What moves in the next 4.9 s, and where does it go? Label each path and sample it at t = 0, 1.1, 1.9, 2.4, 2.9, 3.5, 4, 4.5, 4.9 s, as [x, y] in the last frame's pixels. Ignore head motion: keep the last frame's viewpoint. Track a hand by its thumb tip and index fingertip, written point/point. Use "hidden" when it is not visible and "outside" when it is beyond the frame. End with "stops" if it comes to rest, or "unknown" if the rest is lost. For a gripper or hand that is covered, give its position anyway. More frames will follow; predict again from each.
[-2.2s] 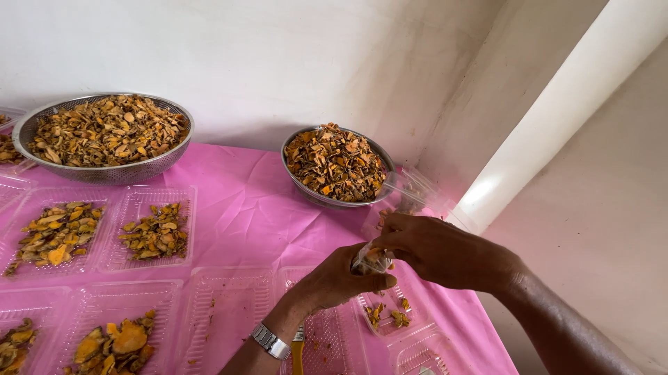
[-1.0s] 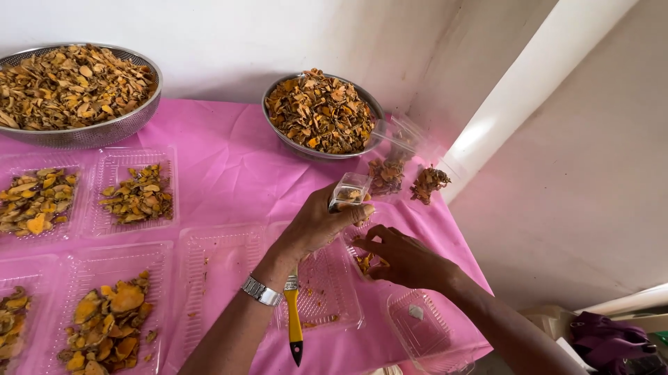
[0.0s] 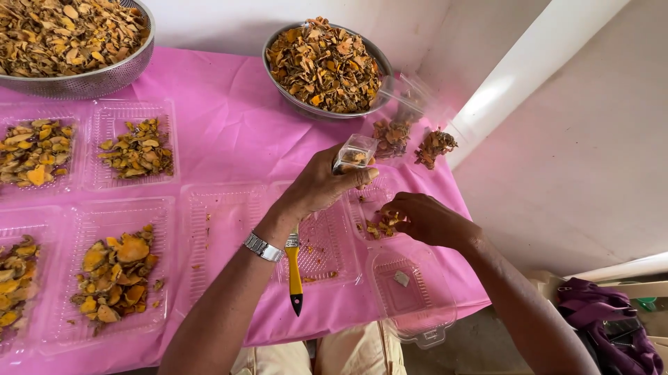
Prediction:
small clear zip bag of turmeric: [354, 159] [361, 177] [359, 178] [354, 176] [349, 163] stops
small bunch of dried turmeric pieces: [384, 223] [400, 168] [365, 177] hidden hidden hidden hidden hidden hidden
left hand: [374, 175]/[369, 165] [384, 195]/[378, 185] [385, 199]/[379, 188] [376, 199]/[372, 186] [375, 179]/[367, 169] [376, 173]/[369, 163] stops
right hand: [396, 230]/[386, 215] [398, 167]/[396, 155] [385, 181]/[373, 170] [358, 201]/[352, 195] [388, 153]/[389, 147] [361, 198]/[362, 197] [376, 231]/[373, 218] [374, 236]/[373, 227] [380, 222]/[379, 213]

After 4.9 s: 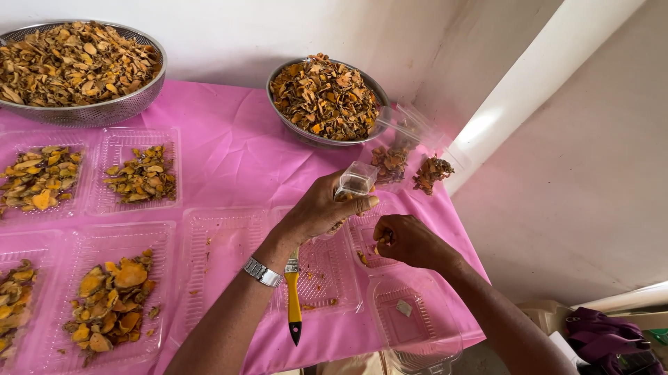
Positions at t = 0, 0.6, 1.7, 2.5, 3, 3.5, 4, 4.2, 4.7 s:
small clear zip bag of turmeric: [354, 186] [354, 188] [360, 211] [359, 200] [362, 200] [359, 198] stops
small bunch of dried turmeric bits: [382, 243] [379, 247] [400, 209] hidden hidden hidden hidden hidden hidden
left hand: [378, 199]/[371, 191] [379, 201]/[372, 193] [388, 233]/[378, 224] [382, 216]/[378, 202] [383, 219]/[381, 206] [383, 216]/[380, 204] stops
right hand: [381, 249]/[380, 240] [382, 249]/[385, 248] [377, 198]/[370, 192] [402, 242]/[405, 241] [410, 252]/[412, 246] [371, 242]/[375, 242] [367, 255]/[371, 252] stops

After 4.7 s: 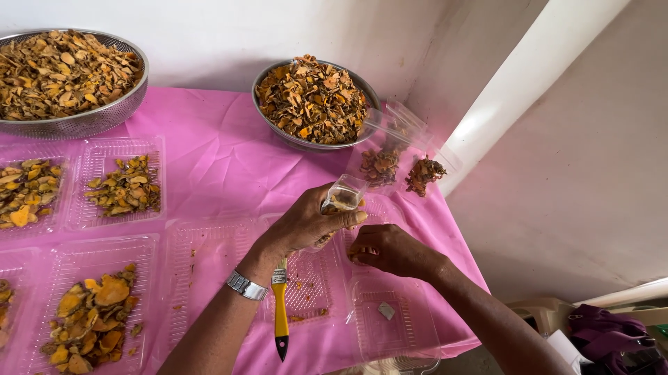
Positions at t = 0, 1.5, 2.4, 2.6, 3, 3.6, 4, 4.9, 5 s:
small clear zip bag of turmeric: [340, 202] [336, 201] [343, 205] [343, 207] [345, 210] [342, 206] [342, 207] [344, 217] [344, 220]
left hand: [366, 222]/[360, 209] [362, 216]/[356, 203] [370, 227]/[364, 214] [371, 229]/[358, 221] [369, 227]/[365, 217] [365, 227]/[365, 211] [366, 224]/[364, 209] [371, 237]/[366, 225] [370, 241]/[367, 228]
right hand: [355, 259]/[357, 257] [368, 253]/[366, 245] [407, 161]/[412, 144] [367, 192]/[365, 190] [396, 239]/[398, 228] [391, 255]/[399, 252] [400, 261]/[404, 256] [357, 222]/[354, 181] [354, 230]/[354, 198]

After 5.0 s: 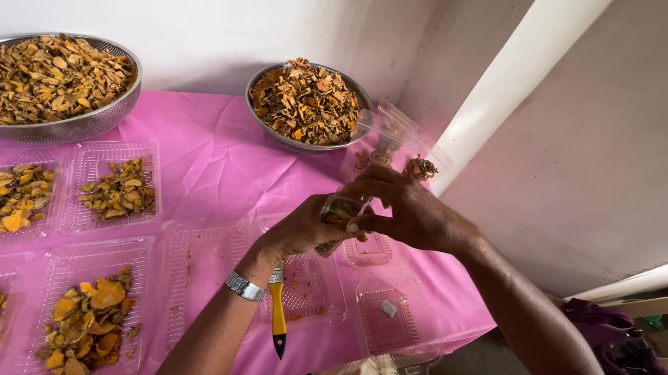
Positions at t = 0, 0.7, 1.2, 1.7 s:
small clear zip bag of turmeric: [340, 217] [340, 209] [340, 207] [375, 190]
left hand: [366, 236]/[363, 224] [349, 191]/[355, 184] [342, 188]/[347, 195] [326, 170]/[338, 177]
right hand: [350, 225]/[350, 195] [355, 199]/[364, 187] [350, 194]/[355, 190] [406, 170]/[405, 171]

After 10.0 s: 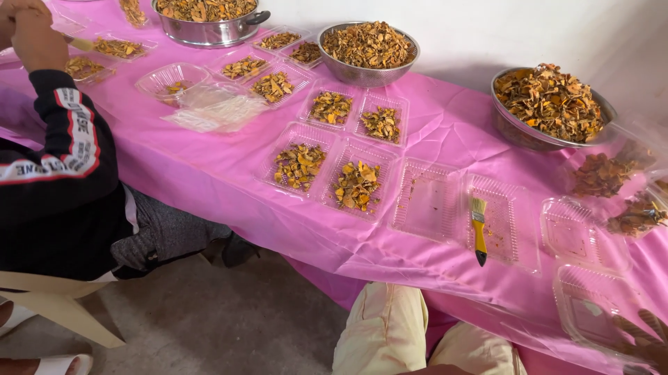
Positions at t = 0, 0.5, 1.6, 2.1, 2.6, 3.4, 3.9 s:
clear plastic clamshell container: [587, 267] [598, 283] [604, 366] [590, 335] [541, 276] [529, 259] [522, 208]
left hand: [346, 313]/[331, 290] [386, 296]/[362, 266] [572, 340]/[569, 332] [542, 299]/[517, 273] [487, 243]/[472, 202] [471, 231]/[460, 192] [460, 174]/[453, 149]

